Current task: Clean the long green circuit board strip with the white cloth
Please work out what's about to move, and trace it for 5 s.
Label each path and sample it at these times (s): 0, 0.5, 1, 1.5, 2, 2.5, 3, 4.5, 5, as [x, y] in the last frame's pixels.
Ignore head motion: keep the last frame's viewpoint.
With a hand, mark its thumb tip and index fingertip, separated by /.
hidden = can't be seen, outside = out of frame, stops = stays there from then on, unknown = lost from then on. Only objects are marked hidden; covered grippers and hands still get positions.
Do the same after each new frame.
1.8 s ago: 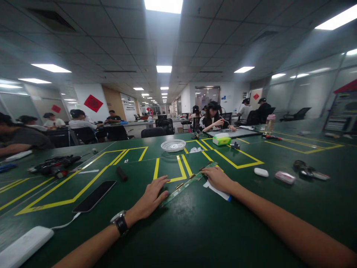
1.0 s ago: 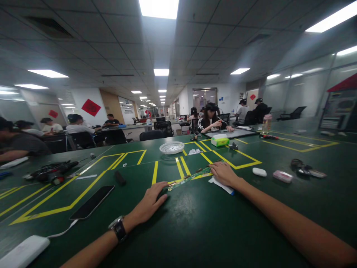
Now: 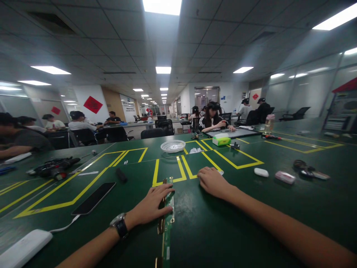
long green circuit board strip: [168, 212] [168, 212] [168, 212] [168, 212] [168, 213] [168, 213] [168, 213] [179, 206] [188, 187]
white cloth strip with blue end: [219, 173] [193, 199] [183, 207] [184, 209] [183, 209] [183, 209] [185, 208] [220, 189] [220, 189]
left hand: [172, 208]/[175, 190] [171, 203]/[172, 188] [170, 204]/[172, 188] [171, 204]/[172, 188] [171, 204]/[172, 189] [171, 204]/[173, 189] [172, 205]/[173, 187] [169, 198]/[173, 182] [168, 196]/[171, 181]
right hand: [201, 182]/[199, 181] [193, 195]/[186, 195] [186, 207]/[175, 206] [187, 209]/[176, 206] [185, 209]/[175, 206] [184, 206]/[176, 200] [185, 203]/[172, 201] [192, 193]/[182, 194] [208, 176]/[203, 175]

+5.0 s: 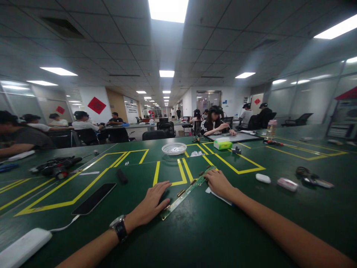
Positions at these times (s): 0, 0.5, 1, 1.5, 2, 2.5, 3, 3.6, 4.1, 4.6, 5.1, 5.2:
long green circuit board strip: [189, 191] [193, 185] [193, 185] [192, 184] [184, 197] [171, 214] stops
white cloth strip with blue end: [218, 197] [218, 197] [218, 197] [218, 197] [218, 197] [218, 197] [200, 196] [192, 206] [189, 210] stops
left hand: [168, 199]/[172, 185] [169, 200]/[172, 186] [170, 200]/[173, 187] [169, 201]/[173, 187] [169, 199]/[173, 187] [172, 211]/[176, 195] [170, 202]/[170, 189] [171, 207]/[174, 191] stops
right hand: [209, 180]/[204, 179] [211, 178]/[206, 177] [211, 180]/[205, 176] [211, 178]/[205, 175] [205, 186]/[195, 184] [193, 199]/[184, 197] [200, 193]/[193, 190] [191, 202]/[180, 199] [188, 207]/[174, 202] stops

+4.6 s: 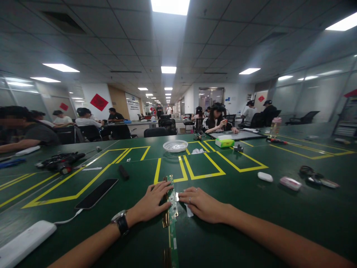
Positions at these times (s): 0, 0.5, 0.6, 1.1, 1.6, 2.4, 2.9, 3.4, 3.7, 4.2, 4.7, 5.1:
long green circuit board strip: [172, 211] [172, 211] [172, 211] [171, 212] [171, 211] [198, 175] [196, 175] [188, 195] [174, 210] stops
white cloth strip with blue end: [190, 209] [190, 210] [189, 209] [189, 210] [220, 184] [220, 184] [220, 184] [220, 184] [220, 184] [212, 182] [193, 202] [189, 209]
left hand: [171, 203]/[175, 188] [172, 203]/[175, 188] [172, 203]/[175, 188] [171, 203]/[176, 189] [172, 204]/[177, 188] [168, 192]/[170, 179] [168, 194]/[172, 181] [167, 192]/[171, 181] [173, 205]/[176, 190] stops
right hand: [189, 205]/[174, 200] [188, 206]/[175, 201] [188, 206]/[175, 202] [187, 205]/[172, 203] [187, 199]/[172, 201] [217, 172]/[213, 168] [215, 169]/[213, 166] [201, 181]/[196, 180] [186, 209]/[173, 204] [213, 177]/[210, 176] [194, 197]/[186, 194] [191, 207]/[181, 201]

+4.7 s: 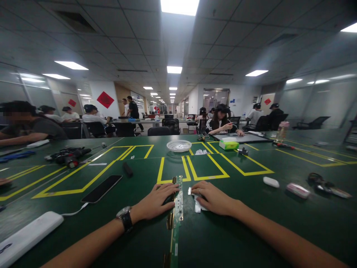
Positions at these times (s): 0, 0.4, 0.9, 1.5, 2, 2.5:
white cloth strip with blue end: [199, 204] [195, 210] [195, 213] [194, 214] [194, 215] [204, 218]
right hand: [198, 198]/[189, 195] [194, 208]/[185, 201] [194, 211]/[183, 203] [194, 211]/[181, 204] [195, 210]/[180, 204] [194, 204]/[179, 207]

